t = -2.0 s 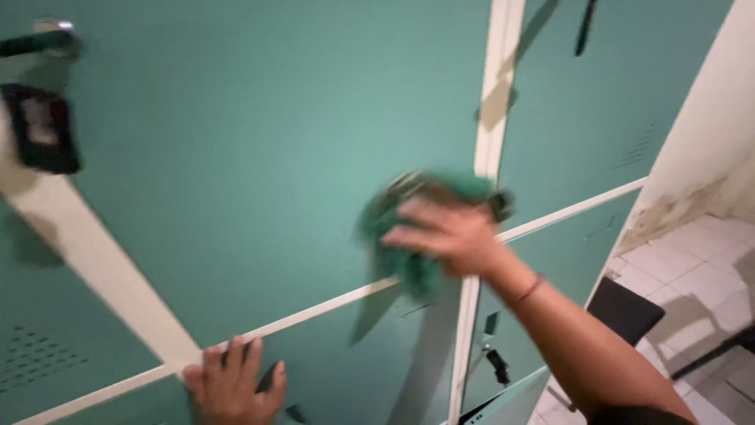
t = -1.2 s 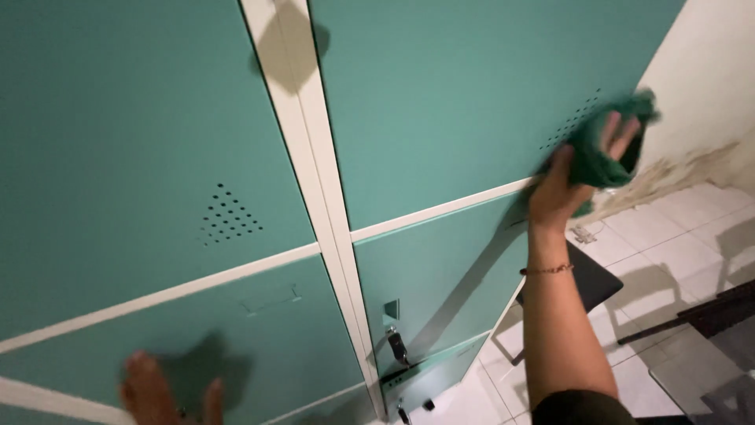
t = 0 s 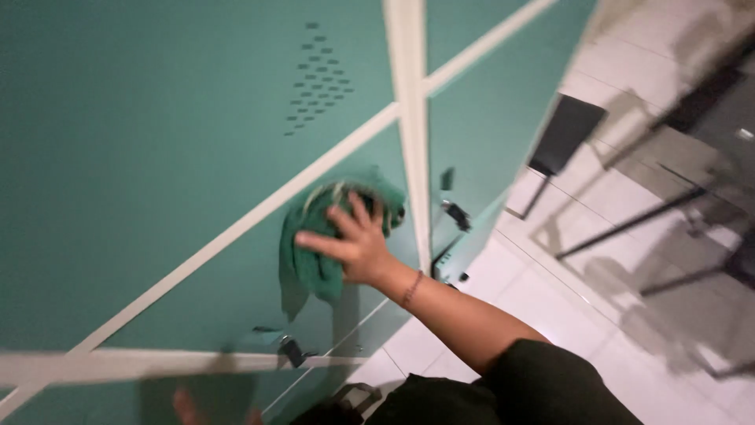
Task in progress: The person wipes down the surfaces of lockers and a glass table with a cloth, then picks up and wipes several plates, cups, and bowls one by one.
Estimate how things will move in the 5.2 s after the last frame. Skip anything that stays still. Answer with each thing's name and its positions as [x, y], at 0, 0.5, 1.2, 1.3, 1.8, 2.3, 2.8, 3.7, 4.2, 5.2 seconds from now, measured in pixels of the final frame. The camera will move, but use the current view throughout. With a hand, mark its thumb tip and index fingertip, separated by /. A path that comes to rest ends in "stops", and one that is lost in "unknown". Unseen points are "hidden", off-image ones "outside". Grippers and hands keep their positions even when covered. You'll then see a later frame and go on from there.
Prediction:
green cleaning cloth: [336, 236] [426, 333] [632, 396] [629, 385] [728, 176] [636, 181] [666, 142] [656, 122] [642, 153] [648, 161]
left hand: [249, 395]/[185, 380] [322, 330]/[308, 289] [584, 323]/[598, 290] [562, 320]/[570, 289] [543, 224]/[547, 199] [567, 185]/[580, 162] [575, 173]/[581, 147] [578, 167]/[580, 157] [578, 155]/[591, 141] [571, 159]/[586, 148]
right hand: [313, 264]/[301, 240] [439, 341]/[423, 324] [650, 388]/[637, 394] [649, 377]/[634, 382] [709, 196]/[747, 171] [601, 183]/[614, 160] [648, 132]/[666, 117] [626, 122]/[639, 104] [615, 151]/[633, 132] [617, 155]/[641, 140]

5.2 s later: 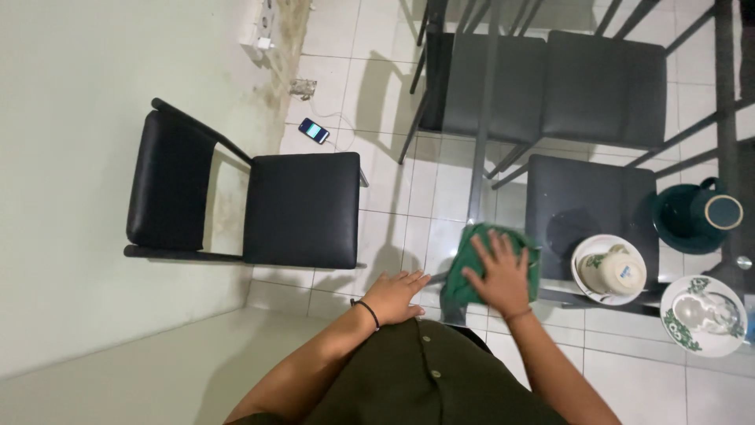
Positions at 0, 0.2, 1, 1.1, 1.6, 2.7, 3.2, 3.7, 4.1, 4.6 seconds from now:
green cleaning cloth: [493, 266] [478, 280] [511, 212] [524, 190] [544, 153] [475, 288] [466, 234] [574, 134] [492, 183] [497, 304]
left hand: [421, 314]/[427, 276] [420, 312]/[428, 274] [423, 298]/[424, 268] [422, 301]/[422, 271] [424, 302]/[421, 272] [426, 296]/[433, 262] [416, 296]/[417, 261] [429, 308]/[422, 271] [421, 304]/[419, 267] [408, 300]/[418, 258]
right hand: [460, 273]/[472, 239] [448, 282]/[464, 246] [478, 215]/[495, 182] [490, 184]/[515, 156] [507, 148]/[533, 120] [444, 294]/[459, 256] [434, 248]/[440, 208] [538, 124]/[578, 98] [459, 194]/[470, 158] [469, 307]/[476, 275]

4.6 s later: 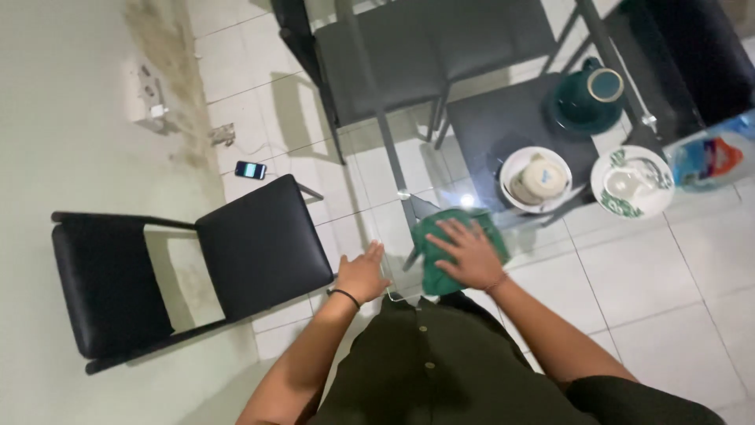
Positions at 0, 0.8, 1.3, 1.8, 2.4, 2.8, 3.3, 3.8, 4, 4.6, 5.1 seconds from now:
green cleaning cloth: [460, 249] [449, 91] [360, 104] [389, 178] [446, 251] [418, 230] [450, 63] [423, 73] [470, 38] [425, 179] [486, 252]
left hand: [387, 285]/[379, 245] [414, 289]/[375, 259] [408, 295]/[372, 266] [401, 295]/[371, 266] [415, 321]/[394, 283] [423, 302]/[389, 277] [436, 305]/[392, 289] [440, 304]/[400, 290] [436, 307]/[399, 289] [391, 309]/[375, 286] [397, 257]/[395, 244]
right hand: [439, 264]/[431, 233] [426, 109]/[423, 78] [340, 125]/[334, 96] [368, 202]/[360, 167] [431, 269]/[415, 249] [411, 250]/[388, 237] [423, 81]/[421, 52] [406, 94]/[396, 69] [436, 57]/[442, 25] [404, 202]/[390, 175] [487, 281]/[458, 268]

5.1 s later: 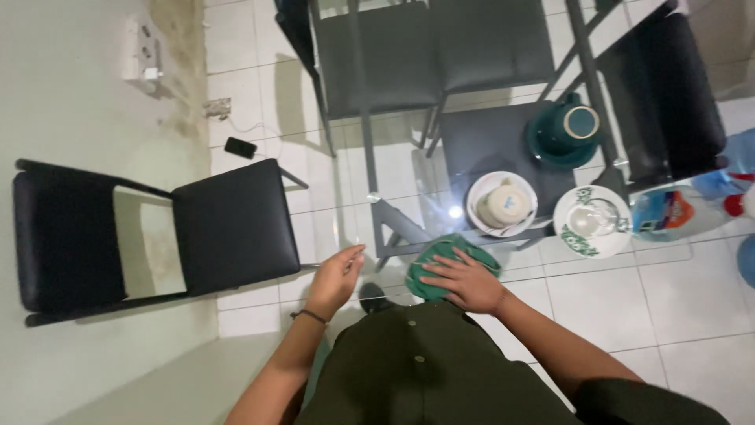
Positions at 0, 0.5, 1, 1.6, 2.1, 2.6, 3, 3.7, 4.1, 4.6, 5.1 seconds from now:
green cleaning cloth: [452, 267] [524, 279] [524, 279] [521, 271] [508, 264] [462, 212] [413, 241] [415, 263] [472, 236] [488, 227] [491, 196]
cream cup with white saucer: [501, 203] [499, 210] [484, 209] [435, 161] [425, 122] stops
left hand: [363, 258]/[364, 245] [468, 225]/[458, 204] [447, 223]/[441, 206] [404, 180]/[397, 164] [398, 148]/[382, 137] [357, 213]/[339, 195] [358, 281]/[329, 250] [366, 292]/[358, 252] stops
right hand: [449, 296]/[422, 278] [513, 310]/[493, 292] [508, 313]/[490, 288] [504, 306]/[488, 281] [490, 293]/[476, 267] [438, 221]/[431, 192] [396, 276]/[382, 229] [393, 282]/[382, 253] [451, 235]/[460, 211] [464, 223]/[480, 198] [469, 186]/[485, 160]

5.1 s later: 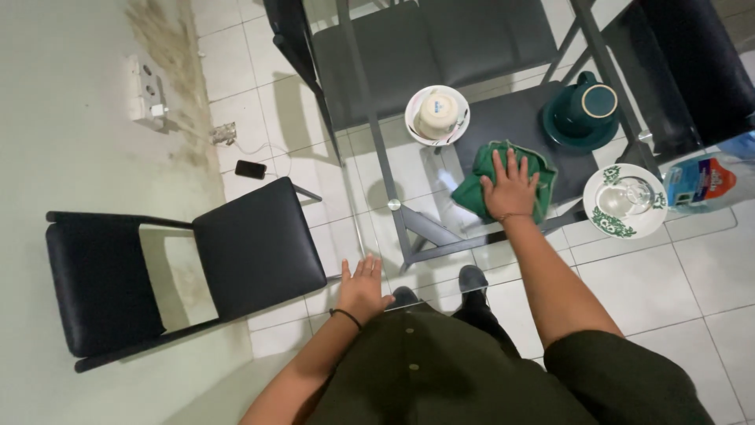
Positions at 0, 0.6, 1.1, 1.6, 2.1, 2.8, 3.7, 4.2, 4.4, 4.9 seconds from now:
green cleaning cloth: [506, 183] [490, 211] [508, 248] [549, 265] [626, 279] [662, 293] [541, 240] [530, 206] [517, 183] [560, 216]
green floral saucer with clear glass cup: [625, 201] [625, 201] [625, 201] [625, 201] [625, 201] [609, 208] [446, 212] [443, 213] [442, 213] [448, 212]
left hand: [391, 299]/[375, 258] [387, 302]/[373, 258] [385, 300]/[372, 257] [387, 293]/[373, 260] [542, 229]/[534, 212] [556, 224]/[546, 205] [417, 231]/[409, 217] [416, 228]/[410, 214] [415, 229]/[409, 215] [423, 226]/[416, 211]
right hand: [481, 176]/[494, 148] [463, 215]/[477, 187] [481, 246]/[491, 215] [525, 268]/[526, 239] [610, 298]/[599, 270] [673, 307]/[664, 280] [514, 247]/[514, 214] [508, 209]/[507, 179] [494, 190]/[493, 162] [532, 223]/[538, 195]

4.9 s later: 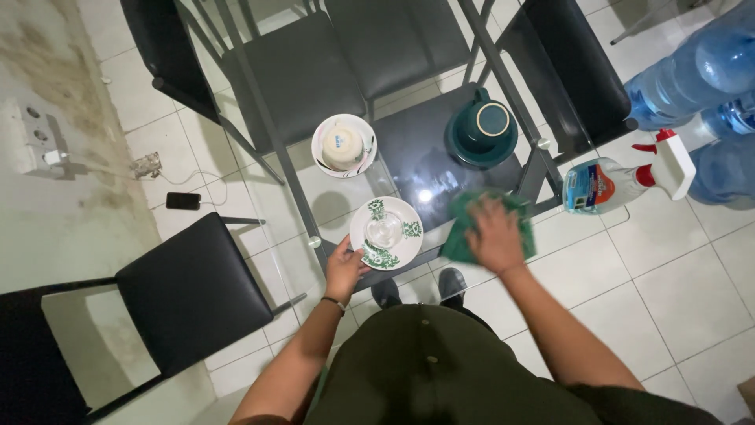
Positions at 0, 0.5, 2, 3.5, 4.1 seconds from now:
green cleaning cloth: [490, 227] [494, 236] [456, 209] [512, 221] [584, 251]
left hand: [362, 250]/[355, 234] [367, 244]/[358, 229] [538, 336]/[546, 324] [377, 310]/[351, 273] [470, 257]/[449, 223]
right hand: [465, 236]/[468, 208] [473, 246]/[471, 216] [443, 222]/[433, 195] [490, 226]/[495, 196] [584, 262]/[576, 240]

